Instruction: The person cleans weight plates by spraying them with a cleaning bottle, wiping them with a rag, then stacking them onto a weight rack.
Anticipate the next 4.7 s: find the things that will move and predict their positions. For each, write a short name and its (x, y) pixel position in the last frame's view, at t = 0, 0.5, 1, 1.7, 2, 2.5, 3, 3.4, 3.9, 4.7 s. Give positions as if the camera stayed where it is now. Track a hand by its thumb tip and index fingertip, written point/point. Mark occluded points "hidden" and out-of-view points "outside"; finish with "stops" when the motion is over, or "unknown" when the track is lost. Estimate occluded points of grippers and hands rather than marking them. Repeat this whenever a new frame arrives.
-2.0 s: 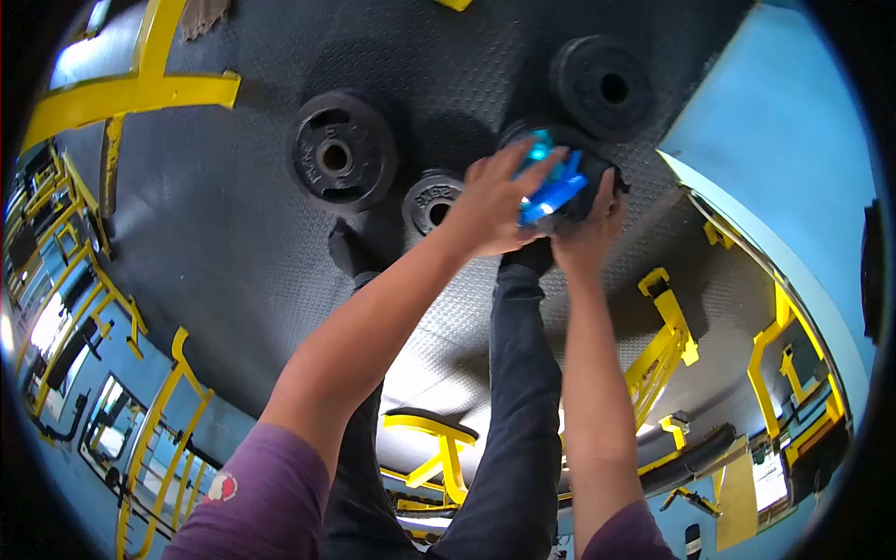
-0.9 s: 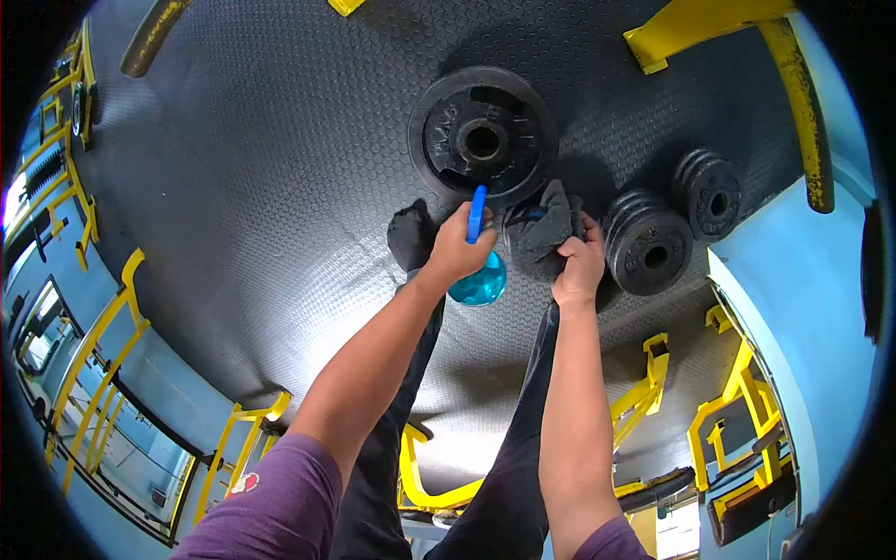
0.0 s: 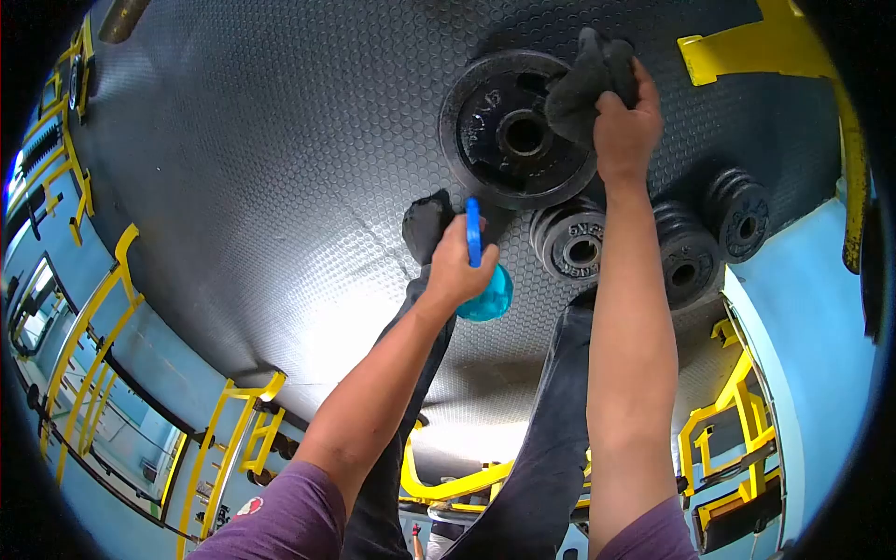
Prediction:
teal spray bottle with blue trigger: (484, 281) (556, 244) (673, 301) (712, 305) (708, 299) (708, 279) (702, 279) stops
dark gray rag: (588, 90) (648, 172) (766, 318) (789, 359) (795, 357) (795, 351) hidden (595, 139) (446, 81) (470, 156)
left hand: (491, 248)/(480, 229) (571, 203)/(556, 164) (681, 320)/(700, 282) (692, 328)/(732, 303) (697, 321)/(724, 308) (695, 306)/(724, 284) (659, 270)/(654, 204) (536, 149)/(529, 108) (421, 98)/(427, 102) (431, 137)/(439, 141)
right hand: (608, 94)/(626, 58) (651, 190)/(670, 163) (734, 314)/(756, 295) (745, 348)/(761, 327) (762, 337)/(777, 316) (761, 325)/(775, 300) (782, 322)/(809, 272) (545, 163)/(581, 132) (451, 144)/(447, 114) (499, 186)/(515, 169)

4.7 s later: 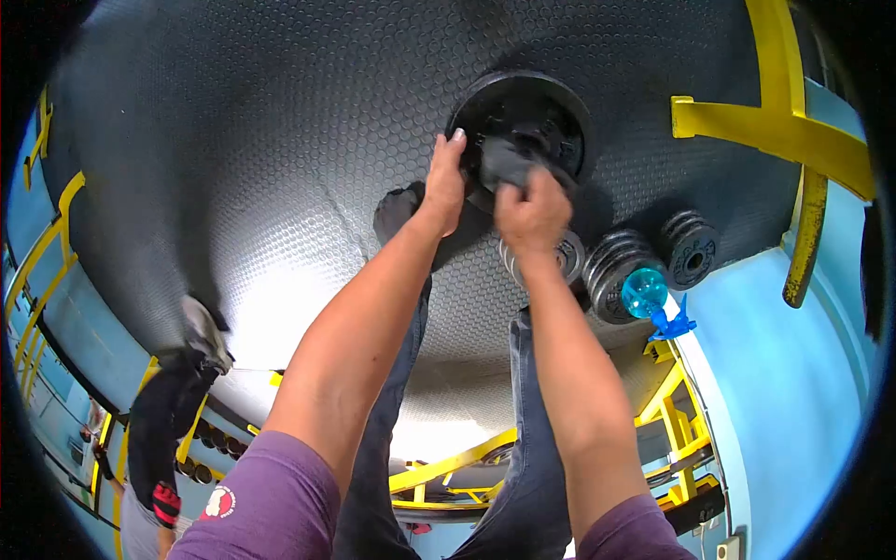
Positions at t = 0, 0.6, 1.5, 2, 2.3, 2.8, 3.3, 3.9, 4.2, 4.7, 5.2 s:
dark gray rag: (514, 165) (557, 138) (573, 163) (531, 254) (531, 251) (546, 258) stops
black weight plate with grip slots: (519, 146) (519, 146) (519, 146) (519, 146) (519, 146) (523, 148) (501, 184) (439, 411) (335, 486) (48, 207) hidden
left hand: (455, 135)/(447, 138) (479, 177)/(452, 174) (412, 140)/(409, 146) (492, 219)/(465, 210) (460, 171)/(432, 166) (482, 120)/(450, 111) (442, 171)/(439, 189) (362, 421)/(373, 412) (295, 453)/(330, 440) (102, 219)/(150, 194) (161, 2)/(213, 27)
right hand: (503, 194)/(517, 181) (562, 170)/(575, 165) (576, 170)/(588, 167) (552, 286)/(569, 278) (555, 273)/(579, 256) (553, 150)/(595, 161) (559, 176)/(583, 171) (471, 434)/(520, 390) (265, 556)/(359, 539) unknown

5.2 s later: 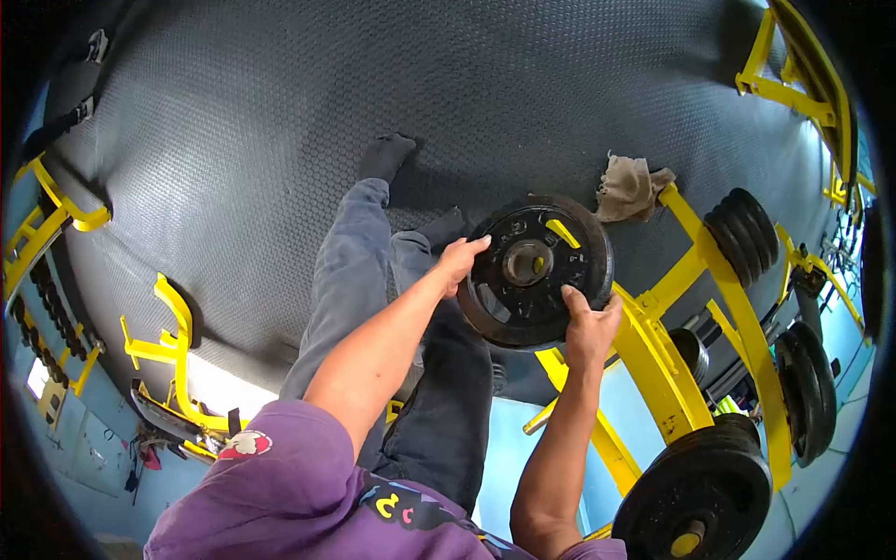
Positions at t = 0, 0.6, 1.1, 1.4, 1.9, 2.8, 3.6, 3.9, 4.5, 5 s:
teal spray bottle with blue trigger: (461, 395) (461, 395) (461, 395) (461, 395) (461, 395) (461, 395) (461, 395) (461, 395) (465, 404) (434, 357)
black weight plate with grip slots: (533, 269) (541, 259) (562, 272) (580, 283) (588, 290) stops
left hand: (487, 239)/(466, 243) (497, 242)/(504, 254) (522, 253)/(520, 265) (538, 277)/(540, 283) (536, 282)/(533, 292) (491, 381)/(472, 362) (416, 433)/(411, 426) (432, 394)/(434, 377) (460, 383)/(479, 370) (423, 375)/(440, 352)
right hand: (569, 286)/(590, 281) (565, 266)/(597, 260) (593, 281)/(616, 276) (611, 292)/(631, 288) (625, 299)/(644, 296) (499, 422)/(505, 411) (373, 468)/(371, 459) (398, 430)/(395, 425) (466, 417)/(459, 418) (451, 378)/(451, 374)

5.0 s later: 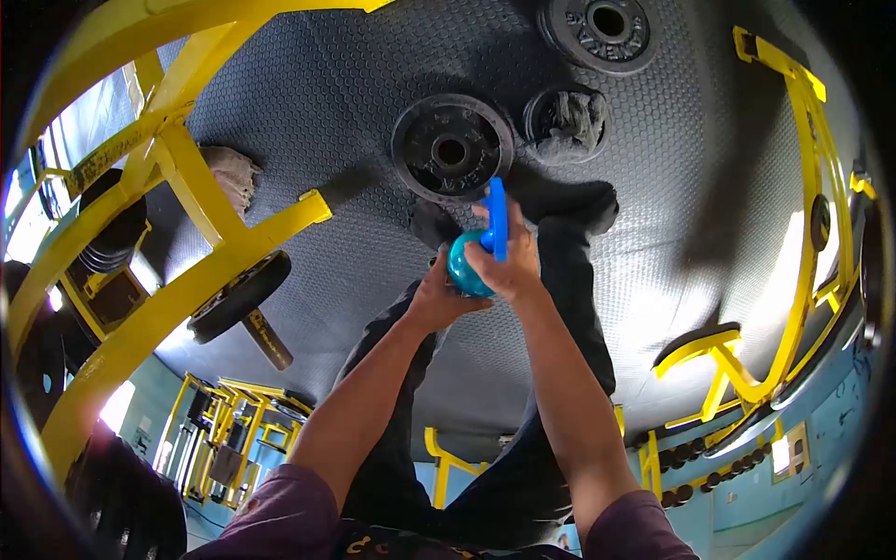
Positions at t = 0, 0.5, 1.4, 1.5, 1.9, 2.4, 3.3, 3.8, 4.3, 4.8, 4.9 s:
teal spray bottle with blue trigger: (477, 255) (470, 265) (440, 215) (449, 222) (604, 140) (642, 11) (618, 14) stops
dark gray rag: (570, 125) (570, 125) (570, 125) (570, 125) (570, 125) (570, 125) (570, 125) (570, 120) (406, 150) (487, 120) (430, 119)
left hand: (488, 302)/(466, 247) (454, 242)/(448, 208) (406, 198)/(392, 181) (405, 201)/(392, 184) (538, 145)/(530, 127) (656, 20)/(634, 21) (642, 44)/(611, 19) (428, 146)/(409, 144) (369, 160)/(385, 166) (391, 158)/(395, 168) (391, 163)/(396, 171)
right hand: (471, 241)/(491, 199) (459, 245)/(472, 220) (422, 194)/(435, 164) (433, 198)/(446, 169) (603, 138)/(645, 95) (644, 14)/outside (625, 31)/(649, 3) (553, 138)/(578, 103) (401, 178)/(397, 154) (467, 121)/(473, 103) (406, 135)/(406, 117)

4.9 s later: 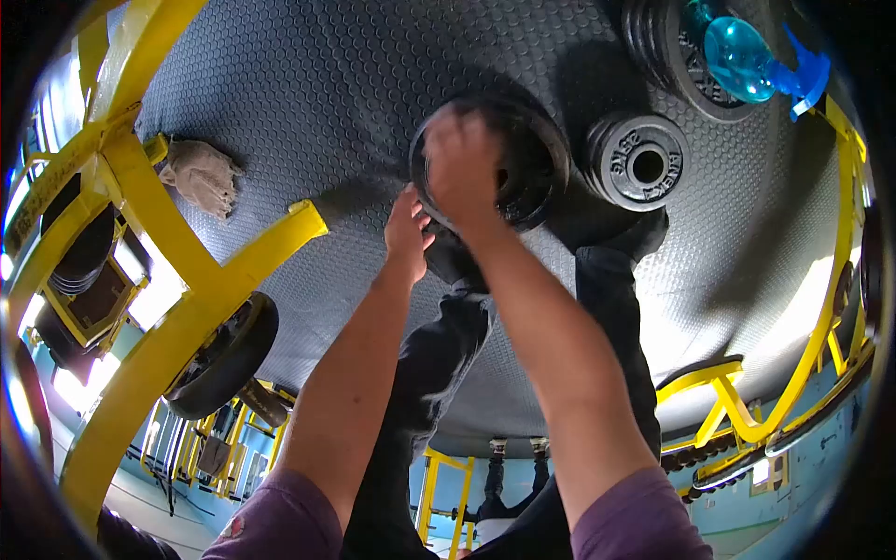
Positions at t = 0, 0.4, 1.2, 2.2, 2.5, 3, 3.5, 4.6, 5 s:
dark gray rag: (463, 126) (518, 174) (499, 183) (564, 176) (546, 191) (661, 150) (669, 174) stops
black weight plate with grip slots: (491, 168) (491, 168) (491, 168) (491, 168) (491, 168) (491, 168) (486, 171) (555, 304) (613, 497)
left hand: (411, 188)/(415, 192) (411, 191)/(415, 196) (418, 199)/(417, 203) (408, 198)/(409, 203) (423, 202)/(416, 204) (428, 168)/(387, 163) (452, 197)/(415, 188) (509, 352)/(497, 345) (566, 525)/(559, 509)
right hand: (435, 152)/(437, 127) (505, 195)/(509, 175) (503, 185)/(516, 170) (547, 191)/(545, 169) (542, 205)/(543, 189) (635, 184)/(658, 158) (523, 200)/(560, 196) (617, 325)/(609, 293) (661, 513)/(658, 490)

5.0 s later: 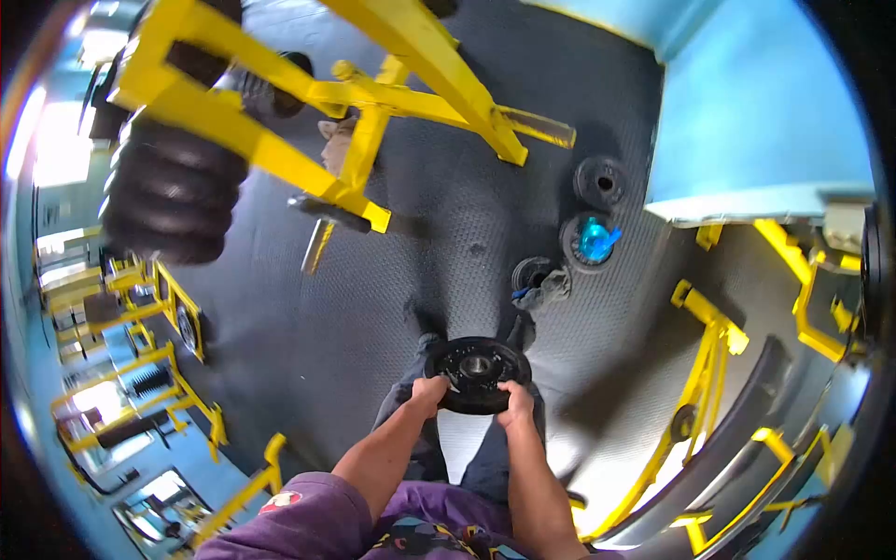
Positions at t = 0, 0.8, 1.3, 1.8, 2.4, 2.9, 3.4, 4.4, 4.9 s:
black weight plate with grip slots: (476, 372) (362, 380) (307, 324) (306, 283) (303, 275) (308, 260) (321, 233) stops
left hand: (446, 381)/(440, 386) (358, 383)/(379, 382) (310, 323)/(329, 315) (312, 289)/(329, 281) (309, 285)/(328, 279) (312, 273)/(334, 267) (335, 250)/(352, 232) (344, 294)/(373, 294) (355, 336)/(380, 339)
right hand: (501, 383)/(500, 378) (333, 416)/(335, 389) (268, 337)/(267, 321) (271, 297)/(272, 281) (272, 285)/(272, 271) (278, 267)/(279, 253) (286, 238)/(278, 220) (314, 284)/(306, 260) (385, 329)/(398, 302)

